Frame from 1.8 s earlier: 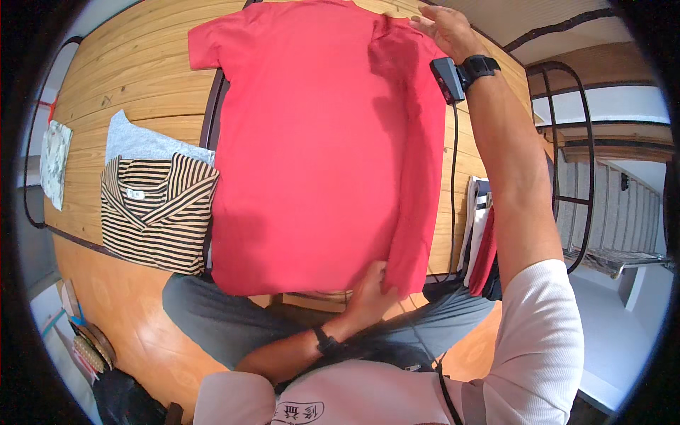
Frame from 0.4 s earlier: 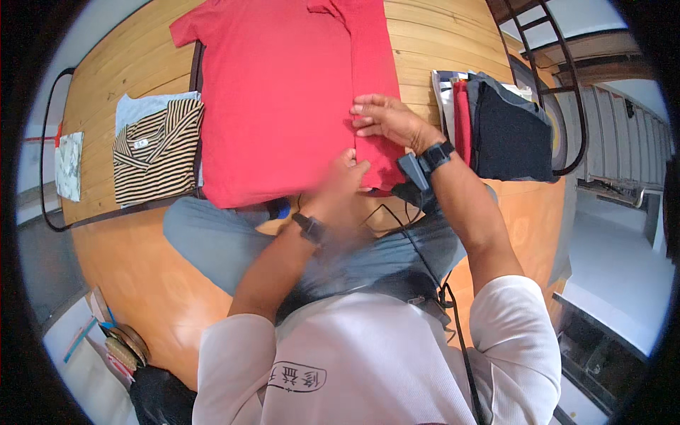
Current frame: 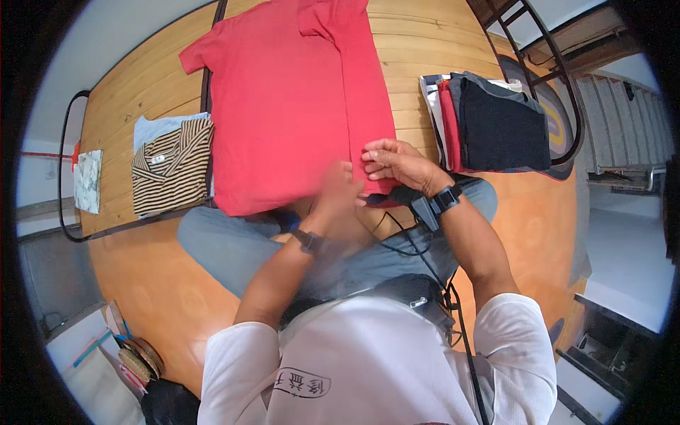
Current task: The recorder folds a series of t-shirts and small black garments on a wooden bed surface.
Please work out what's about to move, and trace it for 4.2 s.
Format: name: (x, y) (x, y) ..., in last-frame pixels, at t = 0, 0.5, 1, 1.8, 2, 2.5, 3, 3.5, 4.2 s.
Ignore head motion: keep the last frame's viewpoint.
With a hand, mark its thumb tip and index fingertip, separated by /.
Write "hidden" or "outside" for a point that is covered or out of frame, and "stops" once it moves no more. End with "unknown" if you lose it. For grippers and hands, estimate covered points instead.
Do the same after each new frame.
red t-shirt: (297, 106) (302, 104) (301, 103) (310, 91) (307, 94) (313, 96) (309, 93) (307, 97) (290, 105)
left hand: (362, 181)/(355, 170) (361, 178)/(354, 170) (358, 181)/(349, 175) (304, 25)/(297, 29) (299, 16)/(293, 17) (308, 11)/(304, 7) (302, 8)/(282, 2) (299, 40)/(285, 31) (198, 64)/(188, 74)
right hand: (372, 153)/(366, 150) (395, 178)/(395, 179) (392, 174)/(404, 171) (380, 26)/(381, 17) (371, 22)/(371, 10) (360, 20)/(363, 10) (352, 20)/(360, 8) (355, 19)/(364, 7) (306, 55)/(307, 38)

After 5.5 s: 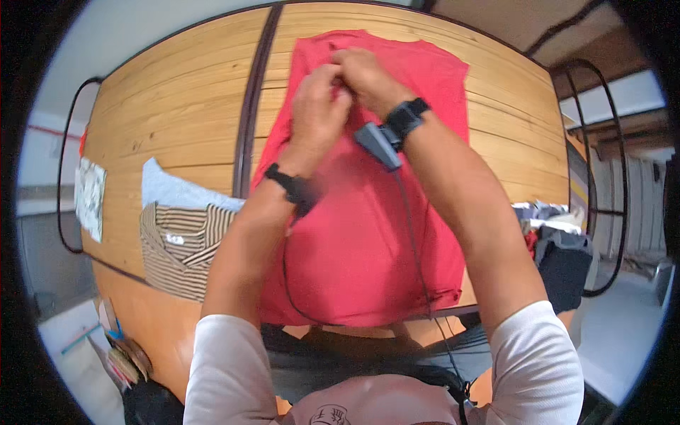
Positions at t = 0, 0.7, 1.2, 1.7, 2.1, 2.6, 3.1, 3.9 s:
red t-shirt: (367, 178) (366, 186) (356, 215) (353, 216) (365, 201) (374, 180) (360, 178) (367, 175)
left hand: (344, 92)/(341, 72) (302, 207)/(281, 188) (277, 291)/(265, 276) (275, 300)/(269, 304) (351, 319)/(347, 314) (357, 315)/(351, 309) (354, 317)/(345, 317) (360, 313)/(354, 311)
right hand: (330, 56)/(326, 60) (357, 35)/(347, 40) (351, 19)/(341, 30) (345, 21)/(335, 33) (388, 15)/(382, 10) (390, 35)/(391, 31) outside (375, 19)/(366, 20)

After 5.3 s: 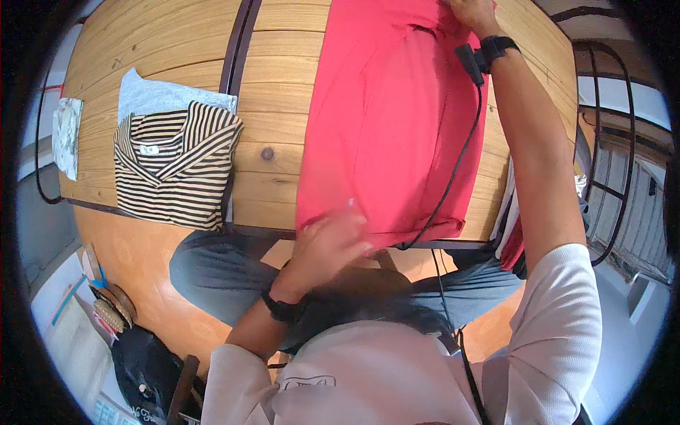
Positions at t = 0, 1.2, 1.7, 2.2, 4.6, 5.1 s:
red t-shirt: (393, 106) (394, 95) (394, 90) (389, 77) (415, 129) (413, 118)
left hand: (364, 244)/(360, 226) (370, 244)/(369, 233) (375, 250)/(372, 231) (334, 206)/(320, 194) (371, 219)/(352, 198) (377, 209)/(367, 204)
right hand: outside (399, 34)/(402, 48) outside outside (415, 230)/(421, 225) (396, 213)/(406, 206)

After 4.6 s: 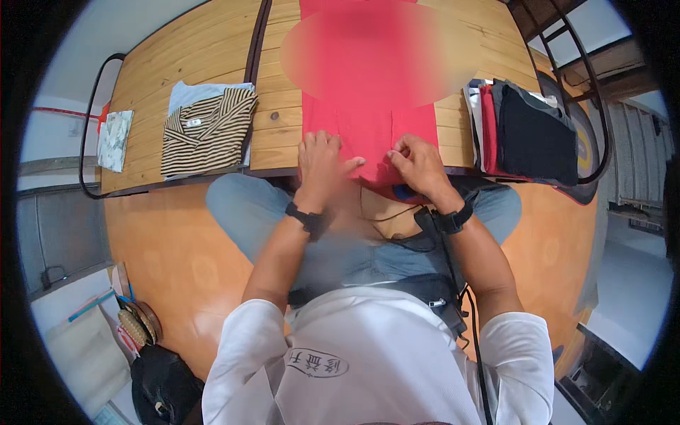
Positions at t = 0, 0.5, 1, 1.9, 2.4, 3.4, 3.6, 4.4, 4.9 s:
left hand: (358, 161)/(339, 146) (357, 146)/(350, 145) (326, 137)/(318, 108) (314, 105)/(312, 78) (322, 91)/(315, 63) (318, 197)/(332, 143) (334, 193)/(342, 145) (323, 177)/(334, 143) (324, 168)/(327, 152)
right hand: (391, 155)/(399, 155) (379, 155)/(388, 151) (357, 132)/(362, 117) (344, 103)/(345, 80) (332, 87)/(336, 63) (375, 177)/(368, 150) (414, 170)/(410, 143) (423, 167)/(416, 149) (423, 172)/(420, 159)

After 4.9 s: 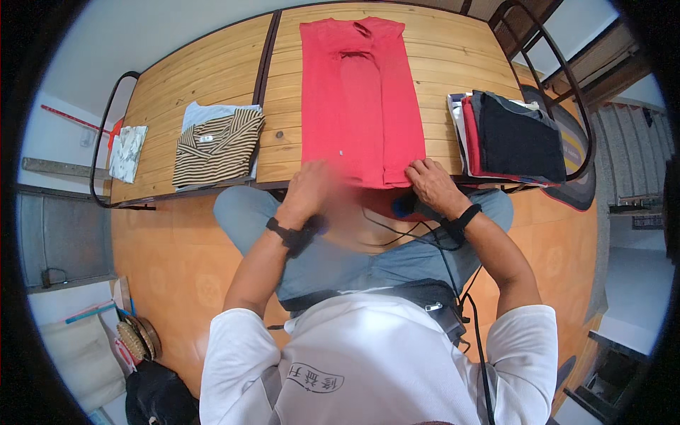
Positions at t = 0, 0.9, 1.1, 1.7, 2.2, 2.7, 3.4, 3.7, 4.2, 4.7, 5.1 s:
red t-shirt: (359, 98) (353, 103) (351, 102) (353, 101) (354, 101) (355, 101) (354, 98) (354, 98) (356, 98) (354, 107) (357, 115)
left hand: (323, 183)/(326, 169) (309, 124)/(313, 116) (307, 95)/(296, 93) (342, 123)/(329, 97) (347, 133)/(331, 100) (351, 144)/(329, 111) unknown
right hand: (414, 183)/(411, 171) (419, 131)/(413, 128) (399, 91)/(405, 81) (376, 114)/(376, 89) (376, 122)/(388, 95) (382, 136)/(396, 112) (381, 136)/(395, 113) (382, 137)/(395, 114) (402, 90)/(413, 79) (401, 59)/(410, 48) (396, 59)/(398, 46)

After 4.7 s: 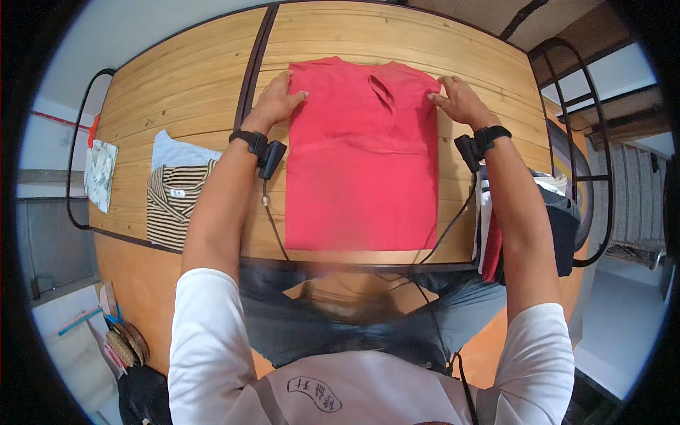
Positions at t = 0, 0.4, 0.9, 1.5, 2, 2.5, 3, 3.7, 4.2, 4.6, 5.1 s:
red t-shirt: (362, 151) (363, 156) (361, 156) (362, 192) (364, 189) stops
left hand: (308, 95)/(291, 74) (307, 78)/(295, 54) (297, 76)/(296, 75) (290, 212)/(293, 205) (332, 230)/(333, 211) (332, 244)/(332, 227) (299, 198)/(280, 189) (296, 185)/(290, 192) (287, 184)/(287, 191) (294, 187)/(292, 191) (294, 187)/(288, 193)
right hand: (430, 97)/(441, 81) (421, 90)/(425, 72) (433, 95)/(432, 91) (436, 213)/(437, 200) (417, 225)/(418, 214) (407, 237)/(409, 225) (430, 207)/(444, 193) (446, 198)/(450, 203) (434, 202)/(437, 207) (434, 204)/(439, 210) (445, 200)/(446, 201)

